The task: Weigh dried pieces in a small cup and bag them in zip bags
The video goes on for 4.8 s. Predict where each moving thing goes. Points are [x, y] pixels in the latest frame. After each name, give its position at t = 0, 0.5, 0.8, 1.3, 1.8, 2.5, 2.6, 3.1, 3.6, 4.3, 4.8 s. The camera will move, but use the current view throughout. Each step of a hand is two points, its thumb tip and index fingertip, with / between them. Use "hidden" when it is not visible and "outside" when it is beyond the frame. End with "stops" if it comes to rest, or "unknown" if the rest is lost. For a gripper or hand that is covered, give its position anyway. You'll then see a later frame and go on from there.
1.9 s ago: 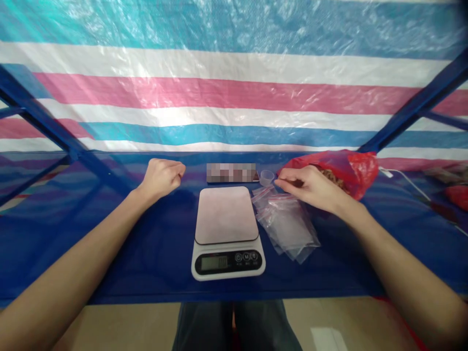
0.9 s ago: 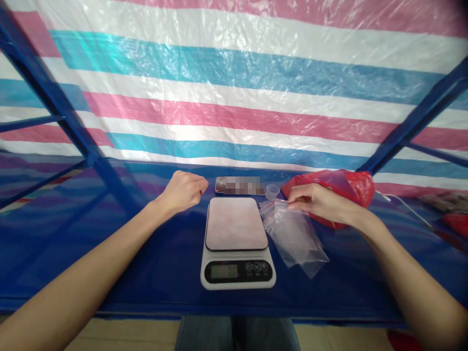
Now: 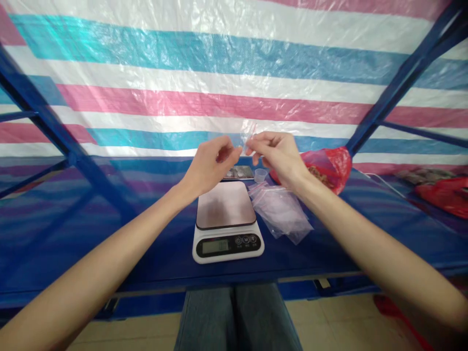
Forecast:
small clear zip bag: [249, 139] [241, 153] [242, 158] [242, 161] [242, 158] [235, 165] [234, 167] [229, 163] [226, 166] [223, 176] [225, 191]
left hand: [240, 149]/[230, 160] [240, 174]/[233, 173] [232, 169]/[232, 177] [239, 178]/[236, 176] [227, 169]/[223, 178] [236, 175]/[236, 165] [240, 187]/[247, 152] [213, 161]/[232, 144] [226, 164]/[234, 156] [225, 171]/[232, 163] [229, 178]/[236, 175]
right hand: [243, 141]/[248, 147] [233, 166]/[237, 170] [234, 167]/[240, 171] [233, 170]/[238, 174] [236, 166]/[244, 174] [238, 165]/[242, 164] [237, 162]/[240, 169] [247, 162]/[232, 160] [250, 173]/[225, 173] [245, 182]/[219, 177] [219, 210]/[218, 195]

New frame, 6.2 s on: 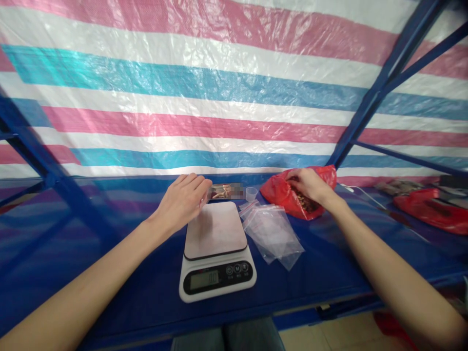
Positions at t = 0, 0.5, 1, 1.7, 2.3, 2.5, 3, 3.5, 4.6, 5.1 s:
small clear zip bag: [205, 198] [207, 198] [195, 187] [198, 189] [189, 186] [186, 187] [190, 184] [203, 178] [196, 175] [239, 182]
left hand: [205, 188]/[210, 190] [209, 192]/[212, 191] [194, 182]/[199, 179] [199, 185]/[203, 181] [199, 188]/[193, 188] [198, 187]/[193, 189] [202, 185]/[200, 184] [211, 178]/[213, 175] [214, 174]/[208, 172] [245, 159]/[242, 159]
right hand: [290, 181]/[284, 183] [287, 177]/[284, 179] [288, 176]/[286, 177] [289, 169]/[292, 176] [190, 184]/[193, 193] [193, 183]/[192, 194] [267, 163]/[257, 166] [291, 189]/[281, 186] unknown

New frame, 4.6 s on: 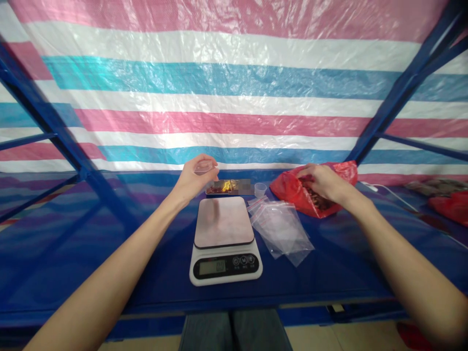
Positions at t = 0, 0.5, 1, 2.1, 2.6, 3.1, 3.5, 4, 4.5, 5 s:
small clear zip bag: [205, 171] [248, 177] [338, 171] [312, 174] [306, 156] [275, 221] [283, 227] stops
left hand: [223, 170]/[217, 167] [253, 155]/[250, 154] [196, 164]/[193, 153] [198, 175]/[196, 160] [206, 175]/[206, 163] [211, 186]/[223, 168] [206, 185]/[219, 173] [184, 179]/[197, 175] [189, 182]/[202, 178] [191, 185]/[205, 179]

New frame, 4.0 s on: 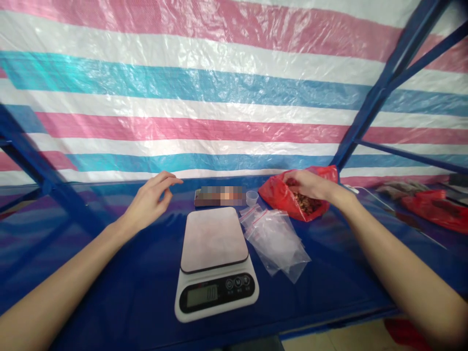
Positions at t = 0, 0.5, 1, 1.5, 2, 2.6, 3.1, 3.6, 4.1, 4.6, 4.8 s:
left hand: [169, 190]/[184, 184] [175, 193]/[189, 188] [177, 196]/[193, 189] [181, 197]/[196, 192] [181, 199]/[197, 193] [200, 206]/[205, 200] [202, 207]/[210, 200] [194, 201]/[204, 197] [210, 223]/[219, 204] stops
right hand: [289, 188]/[284, 189] [290, 180]/[284, 178] [269, 178]/[266, 174] [251, 188]/[246, 185] [249, 194]/[246, 195] [295, 184]/[292, 186] [290, 187]/[280, 183] [291, 185]/[284, 186] [295, 181]/[290, 181] [270, 184]/[267, 183] [254, 195]/[248, 199]

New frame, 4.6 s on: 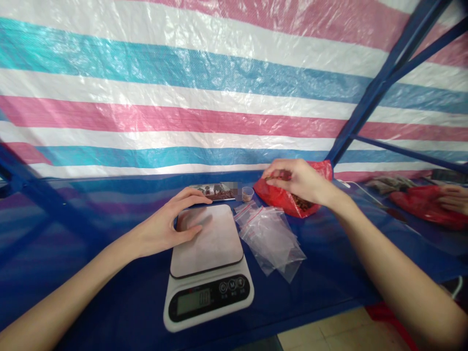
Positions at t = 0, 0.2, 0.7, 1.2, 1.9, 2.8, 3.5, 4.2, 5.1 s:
left hand: [201, 224]/[213, 205] [203, 225]/[214, 206] [200, 217]/[211, 207] [190, 203]/[200, 199] [186, 199]/[198, 196] [186, 197]/[196, 196] [186, 195]/[196, 191] [186, 196]/[197, 192] [178, 195]/[191, 190]
right hand: [267, 180]/[264, 180] [250, 192]/[244, 197] [257, 186]/[246, 188] [301, 174]/[296, 179] [289, 183]/[283, 186] [290, 178]/[285, 182] [249, 183]/[241, 187] [264, 171]/[258, 173] [286, 188]/[282, 190]

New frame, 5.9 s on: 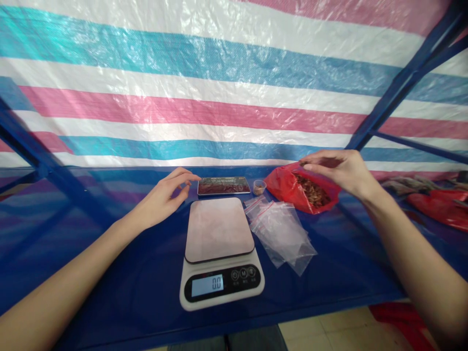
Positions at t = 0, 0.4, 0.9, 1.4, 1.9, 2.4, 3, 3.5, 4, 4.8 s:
right hand: [303, 167]/[301, 163] [259, 182]/[256, 187] [259, 184]/[255, 189] [266, 180]/[254, 179] [266, 181]/[252, 182] [307, 168]/[313, 178] [298, 177]/[290, 181] [300, 169]/[293, 171] [260, 178]/[255, 182] [270, 177]/[264, 180]

